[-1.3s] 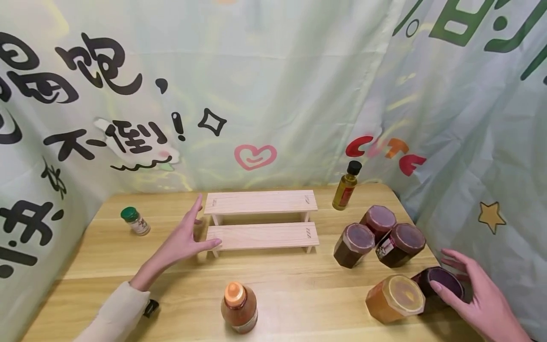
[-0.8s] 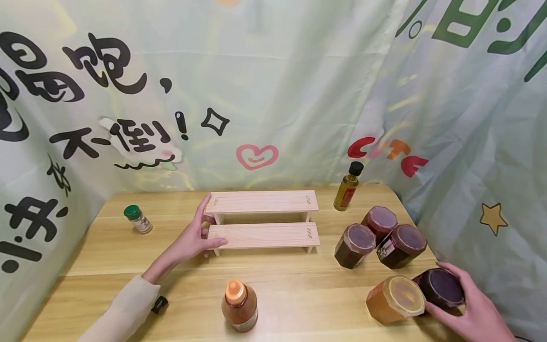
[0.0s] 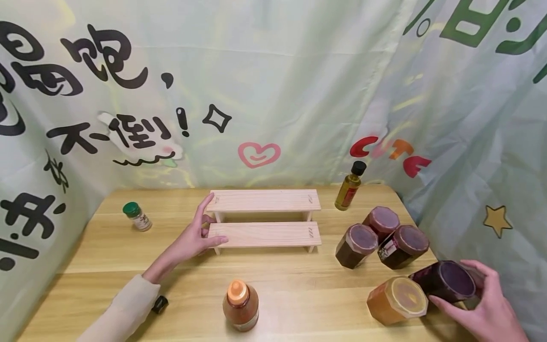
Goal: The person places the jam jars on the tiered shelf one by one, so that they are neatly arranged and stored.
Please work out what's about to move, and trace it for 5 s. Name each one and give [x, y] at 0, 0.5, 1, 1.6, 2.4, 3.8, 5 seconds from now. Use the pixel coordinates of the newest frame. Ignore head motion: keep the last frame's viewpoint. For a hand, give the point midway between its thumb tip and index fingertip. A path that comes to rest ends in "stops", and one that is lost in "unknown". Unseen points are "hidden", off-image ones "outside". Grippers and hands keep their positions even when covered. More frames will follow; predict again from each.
dark purple jam jar: [443, 283] [452, 256] [439, 221] [391, 184] [335, 168] [255, 181] [240, 184]
right hand: [456, 282] [465, 251] [455, 214] [403, 177] [343, 161] [257, 175] [247, 174]

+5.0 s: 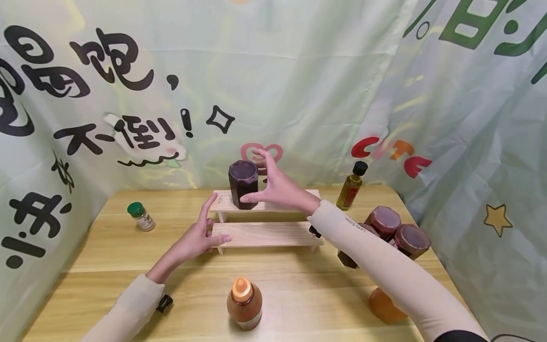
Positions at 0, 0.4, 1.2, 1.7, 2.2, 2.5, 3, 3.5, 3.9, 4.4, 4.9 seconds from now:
orange jam jar: [390, 304] [390, 304] [390, 304] [390, 304] [390, 304] [390, 304] [390, 304] [407, 299] [407, 299] [407, 296] [403, 288]
right hand: [251, 174] [263, 173] [329, 172] [378, 193] [410, 228] [415, 252] [407, 289] [408, 297] [405, 293] [409, 293] [405, 281]

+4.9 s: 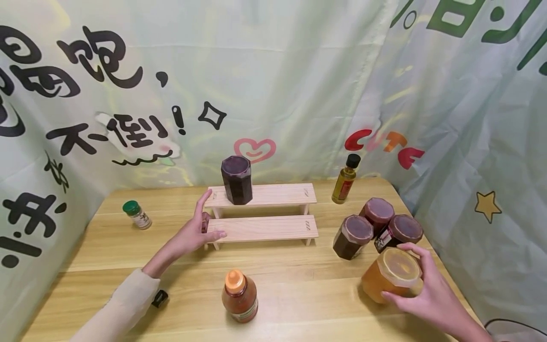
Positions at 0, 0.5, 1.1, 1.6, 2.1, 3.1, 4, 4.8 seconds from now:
orange jam jar: [391, 276] [385, 259] [363, 230] [344, 209] [327, 191] [292, 176] [284, 179] [284, 179]
right hand: [398, 272] [395, 254] [371, 224] [349, 202] [335, 183] [298, 167] [289, 171] [293, 176]

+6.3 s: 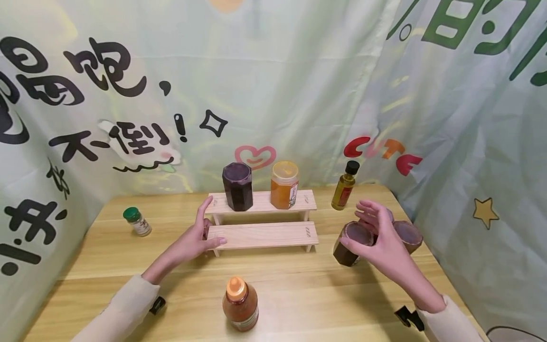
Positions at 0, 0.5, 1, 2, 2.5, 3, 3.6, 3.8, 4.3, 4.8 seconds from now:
dark brown jam jar: [353, 244] [353, 244] [354, 243] [352, 243] [352, 245] [353, 245] [341, 242] [334, 238] [319, 231] [290, 228]
right hand: [357, 221] [369, 235] [365, 243] [360, 238] [360, 240] [361, 240] [349, 236] [342, 235] [326, 228] [295, 225]

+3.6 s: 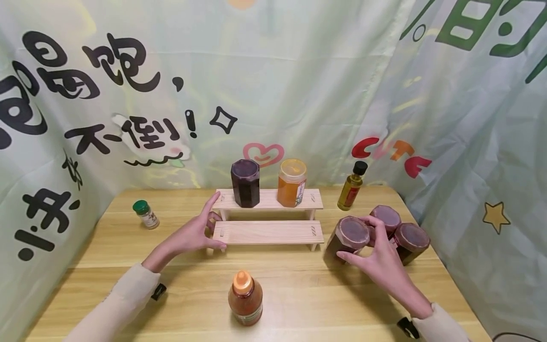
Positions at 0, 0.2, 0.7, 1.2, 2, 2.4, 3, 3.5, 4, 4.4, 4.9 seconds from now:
dark brown jam jar: [347, 241] [340, 237] [326, 229] [297, 226] [255, 220] [247, 221] stops
right hand: [355, 236] [348, 235] [332, 227] [301, 223] [260, 217] [252, 218] [249, 218] [259, 220] [284, 225] [309, 225] [343, 221]

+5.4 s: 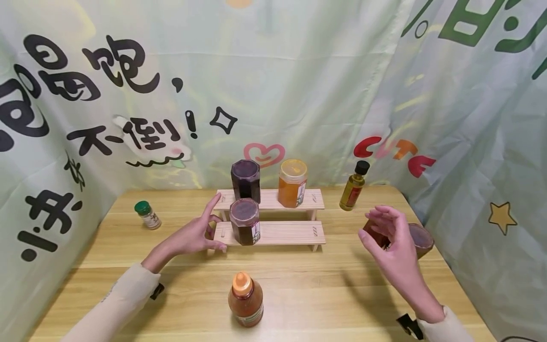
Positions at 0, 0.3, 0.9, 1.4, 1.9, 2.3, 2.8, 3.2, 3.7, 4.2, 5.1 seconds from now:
dark red labeled jam jar: [419, 242] [419, 242] [419, 242] [419, 242] [410, 245] [411, 245] [407, 250] [399, 253] [374, 248] [349, 239] [298, 229]
right hand: [374, 221] [390, 224] [420, 229] [424, 236] [419, 239] [424, 241] [421, 243] [412, 245] [384, 244] [355, 236] [303, 224]

